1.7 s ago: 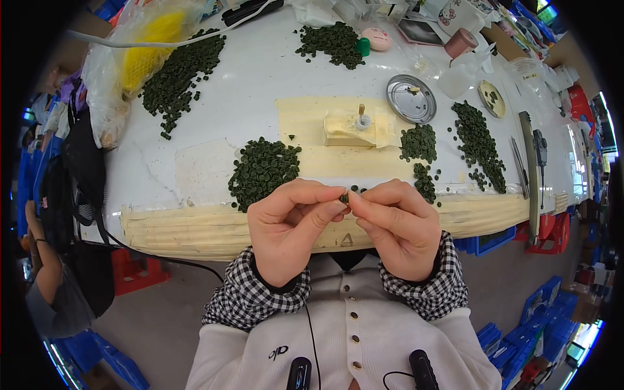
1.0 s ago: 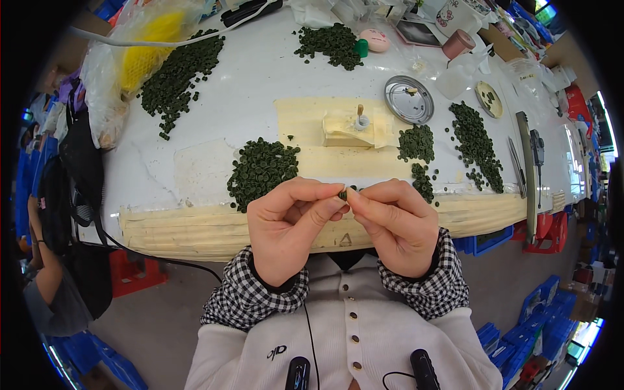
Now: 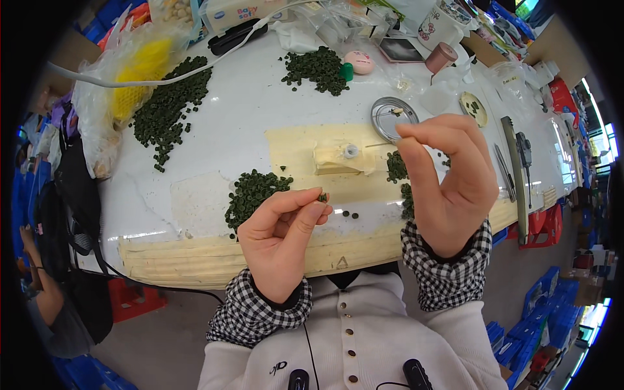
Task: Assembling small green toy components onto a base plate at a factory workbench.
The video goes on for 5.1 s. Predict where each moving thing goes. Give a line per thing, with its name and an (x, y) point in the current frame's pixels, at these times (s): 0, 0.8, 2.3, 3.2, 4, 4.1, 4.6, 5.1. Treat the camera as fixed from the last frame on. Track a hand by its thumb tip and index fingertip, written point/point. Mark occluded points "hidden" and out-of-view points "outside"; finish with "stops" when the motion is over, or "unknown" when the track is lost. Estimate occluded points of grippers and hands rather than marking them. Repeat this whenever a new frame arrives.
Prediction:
wood-handled glue needle: (386, 142) (350, 189) (349, 144) stops
small green toy wheel: (323, 198) (330, 200) (334, 203) (337, 208) (342, 213) (338, 213) (348, 227) (348, 227)
left hand: (318, 208)/(318, 190) (322, 212)/(324, 194) (327, 215)/(330, 198) (330, 217)/(332, 200) (329, 220)/(331, 208) (327, 220)/(330, 212) (278, 226)/(277, 220) (288, 217)/(285, 213)
right hand: (389, 147)/(394, 137) (354, 184)/(357, 177) (353, 225)/(342, 201) (358, 229)/(346, 204) (391, 206)/(389, 184) (409, 202)/(410, 188) (406, 213)/(412, 210) (387, 233)/(388, 222)

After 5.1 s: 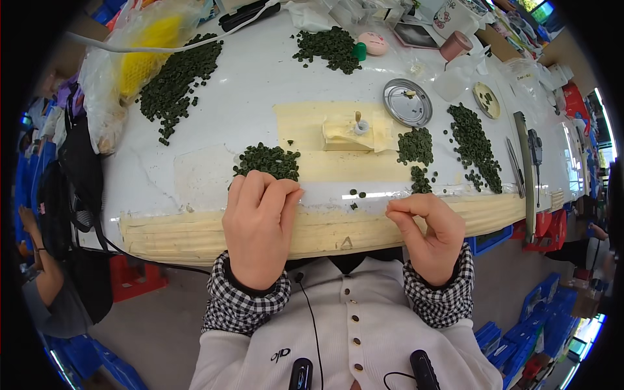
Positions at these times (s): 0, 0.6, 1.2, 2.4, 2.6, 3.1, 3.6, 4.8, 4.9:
left hand: (293, 193)/(291, 188) (340, 223)/(345, 203) (338, 219)/(343, 200) (339, 223)/(336, 208) (338, 221)/(337, 206) (335, 215)/(336, 197) stops
right hand: (394, 215)/(396, 204) (384, 209)/(370, 200) (377, 216)/(369, 201) (357, 228)/(348, 203) (358, 228)/(348, 202) (360, 226)/(350, 200) stops

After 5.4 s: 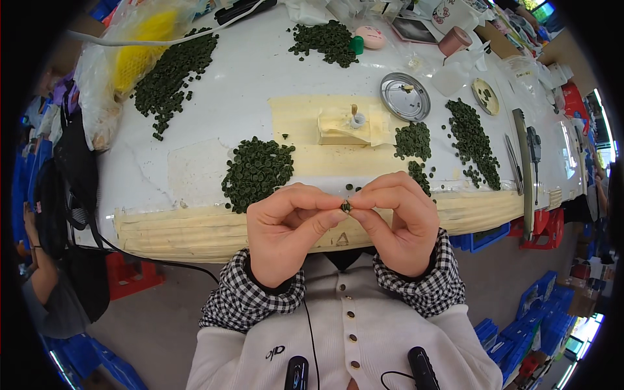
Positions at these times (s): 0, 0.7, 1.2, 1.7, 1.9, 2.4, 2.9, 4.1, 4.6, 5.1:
wood-handled glue needle: (355, 112) (355, 112) (355, 112) (360, 110) (362, 110) (368, 108) (353, 162) (372, 124) (363, 110) (365, 111)
small green toy wheel: (346, 207) (346, 206) (334, 195) (329, 188) (331, 190) (328, 187) (326, 185) (327, 183) (322, 176) (324, 178)
left hand: (336, 218)/(336, 203) (337, 217)/(337, 203) (326, 205)/(325, 191) (322, 200)/(321, 183) (322, 202)/(321, 185) (321, 199)/(320, 183) (318, 197)/(318, 180) (319, 194)/(319, 177) (316, 189)/(314, 171) (315, 189)/(315, 175)
right hand: (353, 210)/(355, 198) (355, 210)/(356, 197) (388, 147)/(389, 124) (358, 115)/(366, 107) (358, 115)/(366, 108) (380, 111)/(389, 103) (362, 151)/(371, 141) (388, 106)/(394, 112) (372, 128)/(381, 112) (349, 204)/(334, 171)

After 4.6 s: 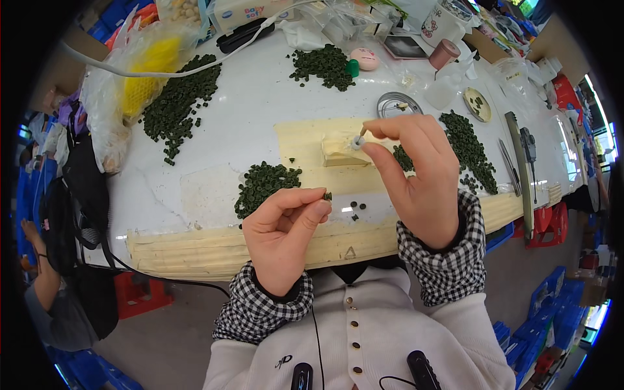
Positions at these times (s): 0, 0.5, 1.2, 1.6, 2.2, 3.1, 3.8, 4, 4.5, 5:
small green toy wheel: (328, 196) (330, 198) (334, 201) (334, 202) (333, 201) (354, 205) (333, 216) (333, 216) (333, 216) hidden
small green toy wheel: (292, 160) (292, 160) (292, 160) (292, 160) (292, 160) (292, 160) (290, 160) (289, 161) (287, 161) (339, 226)
left hand: (324, 209)/(320, 192) (322, 208)/(322, 196) (326, 213)/(327, 198) (326, 211)/(325, 198) (326, 210)/(327, 196) (338, 214)/(346, 201) (289, 154)/(284, 148) (294, 155)/(287, 153) (272, 169)/(277, 158) (330, 235)/(333, 215)
right hand: (371, 150)/(378, 134) (354, 220)/(339, 191) (353, 223)/(337, 197) (352, 220)/(339, 195) (351, 221)/(338, 195) (378, 201)/(372, 184) (437, 212)/(429, 198) (452, 204)/(447, 192) (415, 211)/(421, 208) (377, 223)/(375, 211)

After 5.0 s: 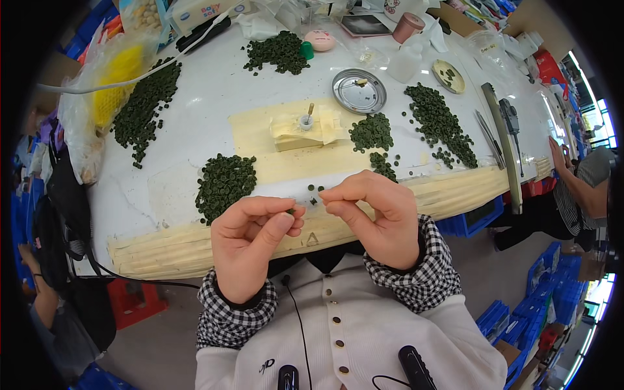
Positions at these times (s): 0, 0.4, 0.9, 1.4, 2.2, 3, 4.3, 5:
small green toy wheel: (292, 211) (298, 205) (310, 209) (318, 210) (302, 200) (299, 201) (289, 201) (287, 188)
left hand: (284, 220)/(285, 200) (292, 215)/(292, 196) (305, 221)/(303, 205) (309, 222)/(309, 207) (294, 212)/(294, 194) (292, 212)/(289, 196) (286, 211)/(279, 195) (282, 200)/(276, 182)
right hand: (336, 205)/(331, 192) (329, 213)/(318, 195) (325, 216)/(316, 199) (322, 212)/(317, 199) (317, 227)/(306, 195) (317, 227)/(306, 193) outside (327, 184)/(299, 170)

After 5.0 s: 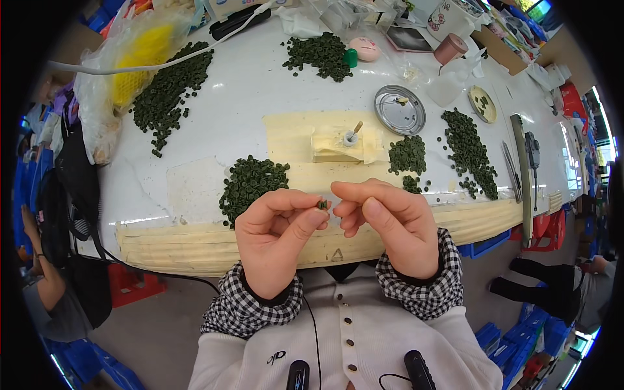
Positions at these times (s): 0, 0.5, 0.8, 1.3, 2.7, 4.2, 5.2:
wood-handled glue needle: (357, 130) (357, 130) (357, 130) (357, 130) (361, 129) (368, 140) (360, 137)
right hand: (366, 207)/(338, 188) (369, 198)/(333, 183) (359, 223)/(346, 205) (347, 226)/(335, 200) (369, 131)/(372, 118) (380, 131)/(384, 130) (347, 224)/(330, 194)

